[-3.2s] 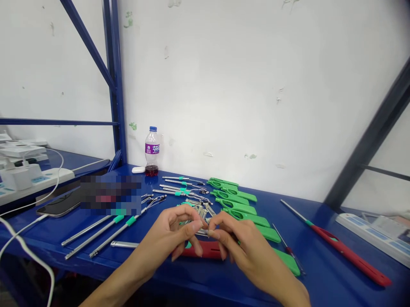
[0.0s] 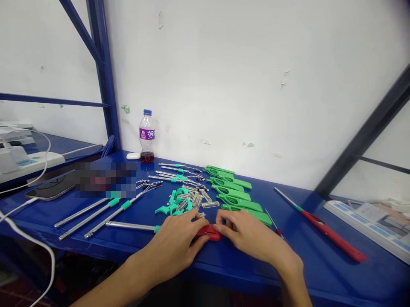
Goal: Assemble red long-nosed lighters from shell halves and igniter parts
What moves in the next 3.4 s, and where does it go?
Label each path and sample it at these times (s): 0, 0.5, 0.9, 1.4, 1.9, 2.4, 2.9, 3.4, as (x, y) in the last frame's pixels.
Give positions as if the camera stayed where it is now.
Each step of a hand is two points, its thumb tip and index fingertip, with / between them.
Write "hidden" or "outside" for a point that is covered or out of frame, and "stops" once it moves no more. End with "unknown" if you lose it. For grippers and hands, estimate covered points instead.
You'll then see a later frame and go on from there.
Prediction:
small thin screwdriver with red and dark handle: (277, 228) (277, 228) (277, 228) (277, 228) (278, 236) (279, 221) (271, 215) (252, 201)
left hand: (206, 236)/(210, 232) (206, 235)/(208, 230) (204, 233)/(219, 225) (198, 233)/(219, 229) (192, 236)/(219, 232) (203, 233)/(219, 231) (206, 233)/(220, 232) (210, 232)/(222, 229)
right hand: (217, 224)/(221, 235) (221, 215)/(229, 221) (293, 225)/(295, 222) (274, 222)/(281, 232) (271, 221)/(277, 232) (275, 215)/(278, 223) (254, 194)/(255, 201) (241, 185)/(240, 197)

